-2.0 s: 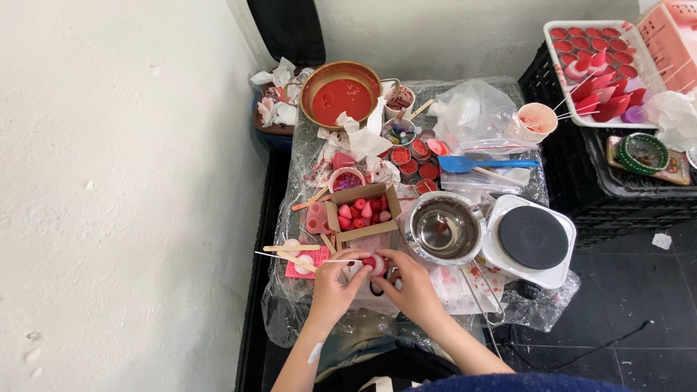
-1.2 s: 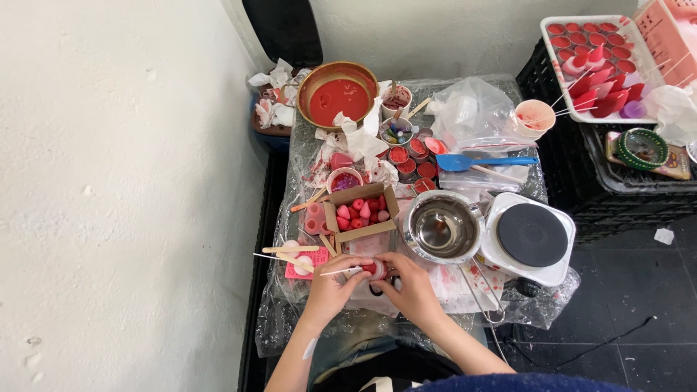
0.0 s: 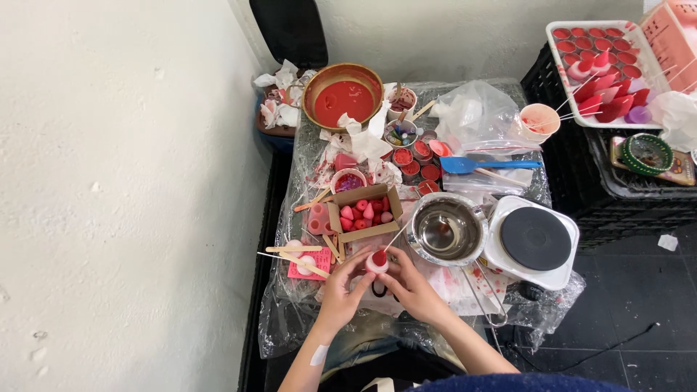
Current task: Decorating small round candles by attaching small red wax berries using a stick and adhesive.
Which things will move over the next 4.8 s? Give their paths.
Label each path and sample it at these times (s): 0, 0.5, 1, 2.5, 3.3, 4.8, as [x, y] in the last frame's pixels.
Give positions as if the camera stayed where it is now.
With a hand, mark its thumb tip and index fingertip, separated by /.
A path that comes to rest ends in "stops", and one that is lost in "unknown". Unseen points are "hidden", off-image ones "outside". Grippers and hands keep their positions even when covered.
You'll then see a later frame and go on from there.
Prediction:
left hand: [373, 275]/[371, 251] [373, 277]/[375, 255] [378, 277]/[374, 249] [379, 273]/[380, 250] [374, 274]/[361, 262] [367, 253]/[364, 248]
right hand: [381, 277]/[380, 250] [387, 269]/[380, 255] [388, 267]/[382, 253] [393, 265]/[391, 254] [402, 277]/[394, 263] [375, 269]/[376, 251]

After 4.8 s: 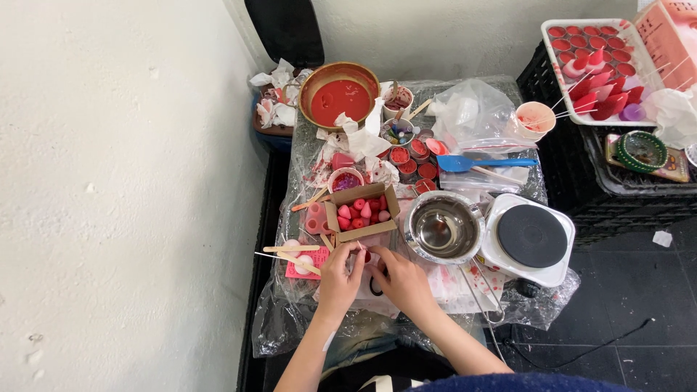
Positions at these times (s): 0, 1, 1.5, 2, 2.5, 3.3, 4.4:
round pink candle topped with red berry: [365, 257] [366, 260] [364, 262] [368, 266] [374, 268] [374, 269] [377, 274]
left hand: [363, 252]/[360, 247] [364, 259]/[360, 248] [370, 272]/[361, 249] [364, 275]/[363, 248] [364, 270]/[367, 254] [366, 272]/[367, 257] [377, 285]/[369, 255]
right hand: [371, 268]/[372, 250] [368, 267]/[371, 248] [381, 277]/[383, 266] [375, 285]/[380, 251] stops

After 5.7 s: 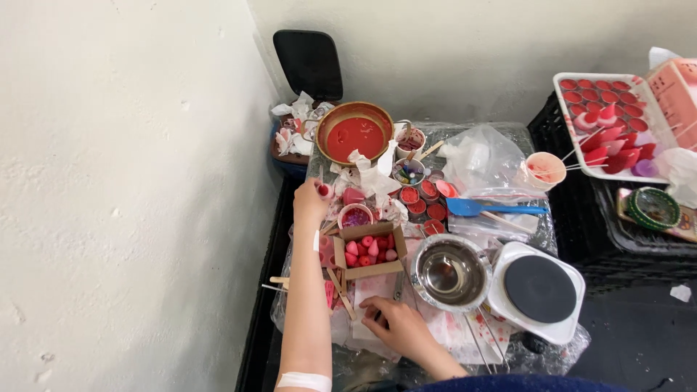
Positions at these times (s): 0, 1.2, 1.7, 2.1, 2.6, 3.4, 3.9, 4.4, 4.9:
plain round pink candle with wick: [312, 298] [312, 298] [312, 298] [312, 298] [317, 302] [317, 302] [318, 306] [312, 311] [330, 306]
wooden wick-holder stick: [306, 297] [306, 297] [306, 297] [312, 295] [314, 296] [315, 296] [316, 298] [310, 306] [325, 294]
left hand: [330, 195]/[320, 184] [351, 235]/[344, 215] [315, 312]/[314, 305] [323, 309]/[301, 295] [328, 311]/[307, 296] [328, 312]/[304, 298] [329, 317]/[304, 295] [325, 320]/[297, 303] [340, 316]/[317, 299]
right hand: [366, 322]/[363, 308] [371, 310]/[358, 296] [346, 307]/[348, 291] [328, 309]/[330, 296] [334, 310]/[339, 301] [336, 307]/[347, 302] [337, 310]/[349, 305] [328, 321]/[334, 311] [354, 302]/[355, 316]

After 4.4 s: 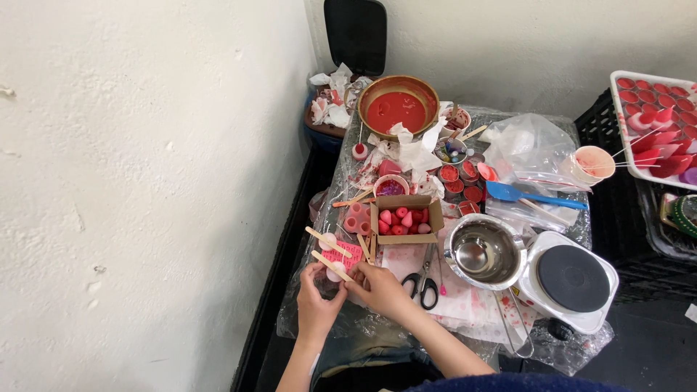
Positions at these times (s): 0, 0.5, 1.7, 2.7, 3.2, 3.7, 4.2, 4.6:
plain round pink candle with wick: [335, 271] [356, 268] [354, 257] [366, 258] [369, 260] [368, 252] [379, 257] [384, 262]
wooden wick-holder stick: [333, 267] [349, 257] [386, 250] [385, 267] stops
black-handled scissors: [423, 278] [423, 278] [423, 278] [436, 275] [439, 286] [442, 289] [426, 296] [426, 296]
left hand: [345, 283]/[320, 263] [361, 280]/[341, 260] [353, 266]/[350, 249] [356, 267]/[358, 255] [375, 269]/[357, 247] [370, 263]/[362, 239] [381, 276]/[372, 247] [390, 275]/[372, 255]
right hand: [347, 285]/[354, 277] [375, 270]/[374, 283] [399, 274]/[400, 275] [425, 295]/[434, 281] [434, 314]/[450, 287] [452, 321]/[458, 286] [435, 322]/[433, 291] [436, 323]/[432, 293]

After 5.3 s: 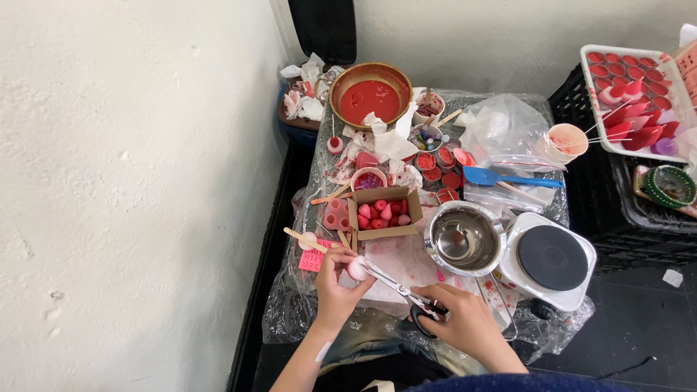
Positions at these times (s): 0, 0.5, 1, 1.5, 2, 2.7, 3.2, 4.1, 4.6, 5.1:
plain round pink candle with wick: [358, 269] [358, 270] [361, 266] [352, 259] [365, 268] [372, 272] [379, 271] [382, 271] stops
black-handled scissors: [406, 293] [405, 294] [405, 292] [402, 279] [436, 287] stops
left hand: [375, 275]/[350, 260] [375, 275]/[351, 261] [376, 277]/[355, 258] [362, 269]/[355, 248] [375, 281]/[370, 252] [379, 283]/[377, 256] [387, 283]/[383, 257] [388, 285]/[384, 257] [387, 290]/[385, 263] [389, 291]/[389, 263]
right hand: [420, 318]/[412, 287] [418, 319]/[410, 288] [420, 320]/[415, 295] [414, 303]/[415, 276] [379, 272]/[380, 257] [387, 269]/[388, 264] [393, 270]/[394, 262] [397, 266]/[398, 261] [463, 239]/[463, 233] [397, 277]/[394, 270]

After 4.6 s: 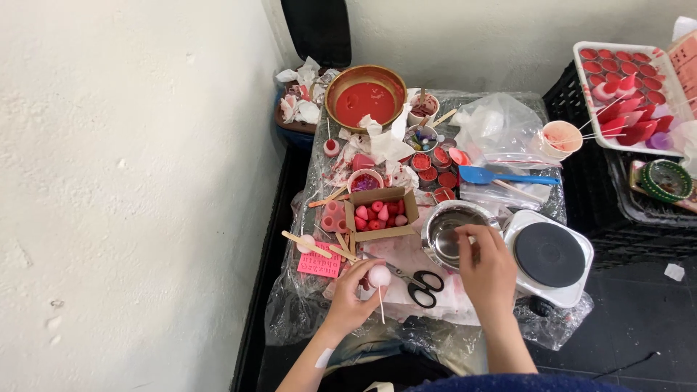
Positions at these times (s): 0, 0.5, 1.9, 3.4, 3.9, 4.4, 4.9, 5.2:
plain round pink candle with wick: [379, 275] [380, 277] [380, 272] [394, 272] [392, 266] stops
left hand: [385, 290]/[383, 264] [388, 292]/[387, 264] [387, 284]/[384, 258] [403, 287]/[397, 257] [399, 282]/[393, 252] [397, 279]/[394, 259] [398, 285]/[381, 243] [393, 283]/[376, 242]
right hand: [460, 238]/[460, 232] [395, 278]/[392, 270] [413, 275]/[405, 263] [401, 270]/[402, 260] [414, 270]/[414, 254] [397, 272]/[397, 255] [396, 266]/[394, 265] [396, 265]/[392, 265]

